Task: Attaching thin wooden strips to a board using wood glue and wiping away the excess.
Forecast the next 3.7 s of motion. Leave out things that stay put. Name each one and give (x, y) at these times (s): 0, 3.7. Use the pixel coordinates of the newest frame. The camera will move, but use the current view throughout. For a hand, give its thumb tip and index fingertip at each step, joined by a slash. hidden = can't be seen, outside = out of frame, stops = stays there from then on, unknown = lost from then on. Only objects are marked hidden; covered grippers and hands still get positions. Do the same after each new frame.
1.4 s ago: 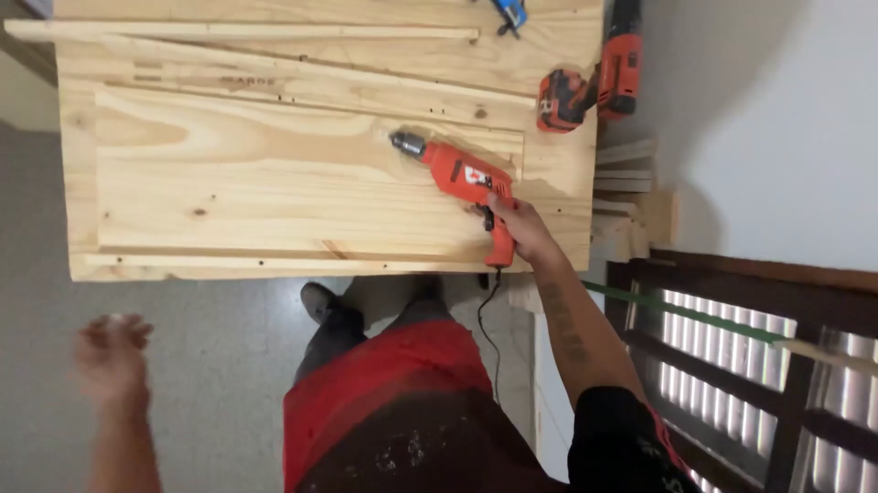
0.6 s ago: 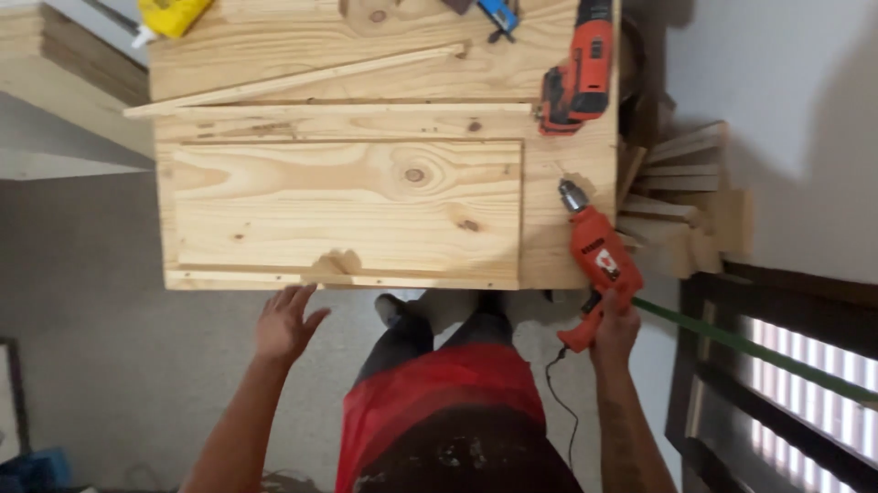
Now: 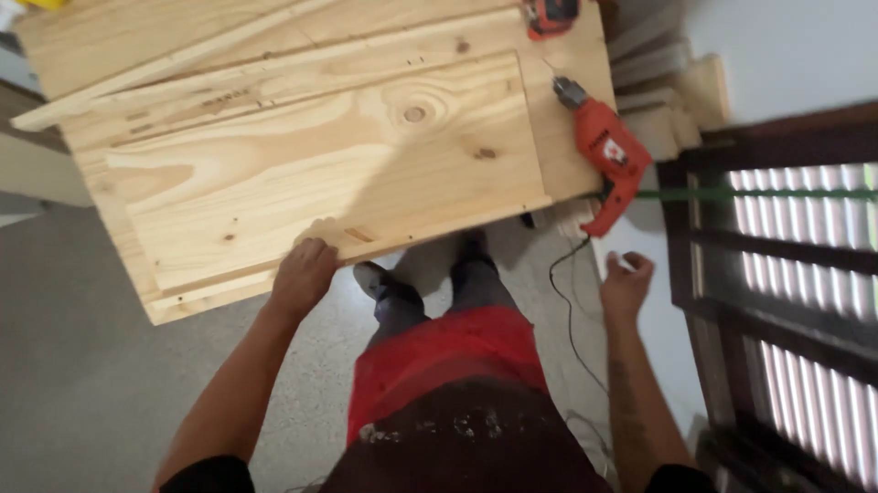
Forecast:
pine board with attached edge strip: (329, 178) (357, 229)
left hand: (342, 262)/(332, 256) (225, 247)/(226, 223)
right hand: (614, 253)/(633, 255) (549, 145)/(552, 112)

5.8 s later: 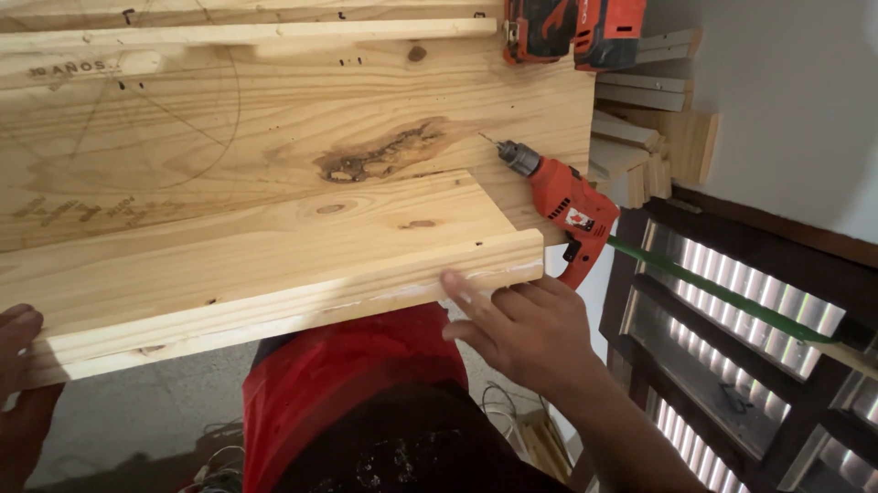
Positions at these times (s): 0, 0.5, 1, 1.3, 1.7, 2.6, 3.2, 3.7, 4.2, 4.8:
pine board with attached edge strip: hidden hidden (265, 263) (240, 274) (240, 275) hidden (252, 268) (167, 288) (87, 296) outside
right hand: (441, 328)/(449, 275) (507, 317)/(539, 260) (400, 369)/(452, 287) (408, 353)/(466, 268) (370, 356)/(428, 287) (429, 354)/(493, 274) (445, 330)/(496, 282) (300, 365)/(380, 289) (221, 374)/(305, 296) (103, 434)/(154, 344)

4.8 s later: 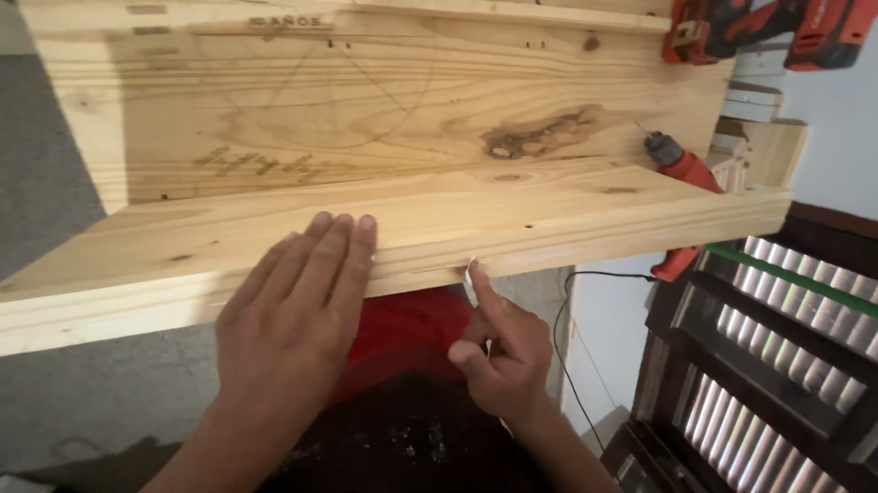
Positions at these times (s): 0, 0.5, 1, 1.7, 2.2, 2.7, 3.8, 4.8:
pine board with attached edge strip: (398, 226) (322, 247) (349, 237) (361, 240) (385, 239) (371, 254) (340, 238) (273, 258)
left hand: (339, 260)/(363, 225) (206, 297)/(201, 239) (324, 314)/(317, 250) (364, 270)/(374, 247) (321, 311)/(247, 284) (310, 343)/(187, 352) (207, 305)/(180, 251) (187, 319)/(134, 267)
right hand: (452, 354)/(479, 277) (405, 355)/(456, 278) (431, 303)/(482, 232) (431, 285)/(453, 235) (436, 300)/(476, 247) (427, 318)/(490, 305) (319, 342)/(327, 328) (315, 333)/(239, 313)

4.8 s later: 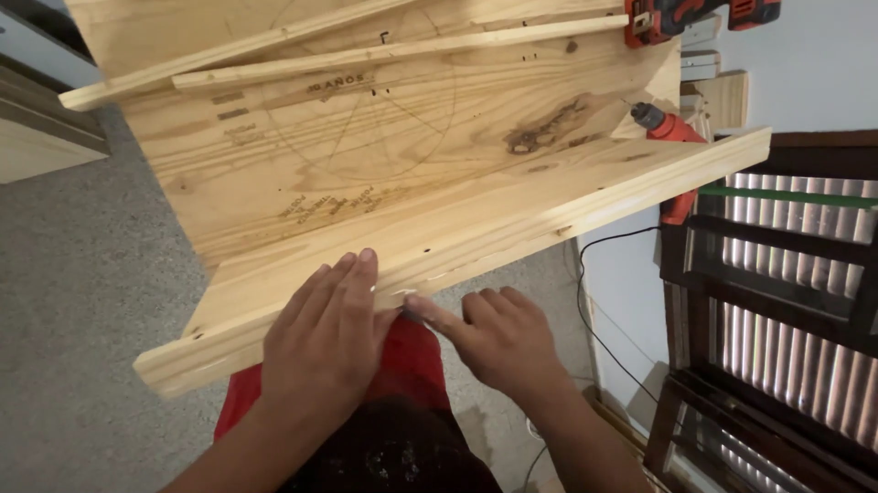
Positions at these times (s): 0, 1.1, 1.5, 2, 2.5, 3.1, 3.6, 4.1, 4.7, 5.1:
pine board with attached edge strip: (460, 233) (468, 214) (456, 216) (465, 214) (467, 212) (470, 214) (469, 217) (465, 213) (463, 217) (459, 219)
left hand: (400, 297)/(368, 262) (393, 288)/(365, 257) (358, 315)/(326, 256) (223, 343)/(211, 308) (216, 344)/(211, 313) (210, 354)/(205, 313) (212, 339)/(205, 306) (214, 346)/(210, 306) (207, 352)/(198, 309) (207, 341)/(194, 310)
right hand: (463, 305)/(411, 298) (544, 264)/(486, 255) (497, 289)/(505, 257) (406, 314)/(372, 298) (472, 293)/(408, 285) (536, 274)/(452, 266) (539, 288)/(481, 268) (510, 316)/(495, 277) (461, 287)/(461, 246) (487, 279)/(491, 234)

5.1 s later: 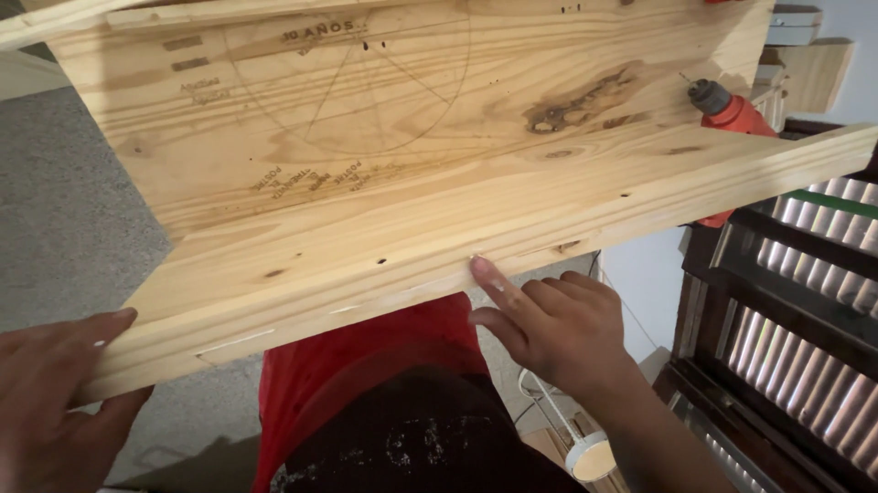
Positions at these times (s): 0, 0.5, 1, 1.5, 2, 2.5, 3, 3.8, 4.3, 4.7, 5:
pine board with attached edge strip: (453, 219) (456, 215) (483, 228) (411, 251) (356, 274) (314, 281) (294, 275) (381, 282) (443, 229) (460, 206) (466, 204)
left hand: (147, 349)/(126, 320) (158, 358)/(128, 314) (182, 348)/(150, 305) (149, 381)/(107, 322) (140, 365)/(111, 317) (128, 376)/(110, 319) (105, 351)/(109, 318) (152, 397)/(147, 294) (150, 357)/(159, 273) (154, 366)/(184, 279) (153, 377)/(188, 282)
right hand: (468, 313)/(477, 264) (472, 311)/(493, 257) (565, 295)/(614, 239) (328, 358)/(403, 279) (215, 375)/(348, 297) (117, 418)/(267, 317) (37, 457)/(179, 341) (194, 458)/(253, 386) (450, 331)/(542, 309) (485, 290)/(567, 252) (476, 280)/(557, 241)

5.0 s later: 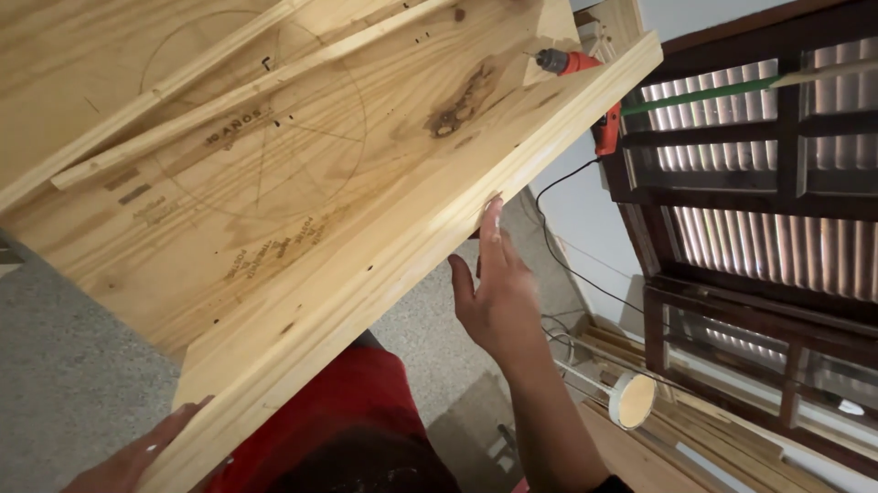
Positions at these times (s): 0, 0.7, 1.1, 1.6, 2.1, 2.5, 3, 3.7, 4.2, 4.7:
pine board with attached edge strip: (418, 219) (422, 239) (416, 241) (415, 236) (416, 241) (414, 247) (396, 268) (429, 248) (327, 266) (330, 254)
left hand: (211, 489)/(206, 394) (237, 491)/(233, 407) outside/(234, 399) (238, 471)/(225, 402) (242, 471)/(228, 413) (246, 465)/(230, 407) (219, 465)/(237, 385) outside/(235, 421) (217, 475)/(222, 396) outside
right hand: (454, 258)/(498, 201) (448, 296)/(458, 255) (472, 261)/(502, 198) (373, 366)/(393, 304) (379, 370)/(422, 276) (307, 441)/(335, 361) outside/(203, 482) (436, 334)/(458, 300) (366, 313)/(412, 267) (292, 317)/(355, 261)

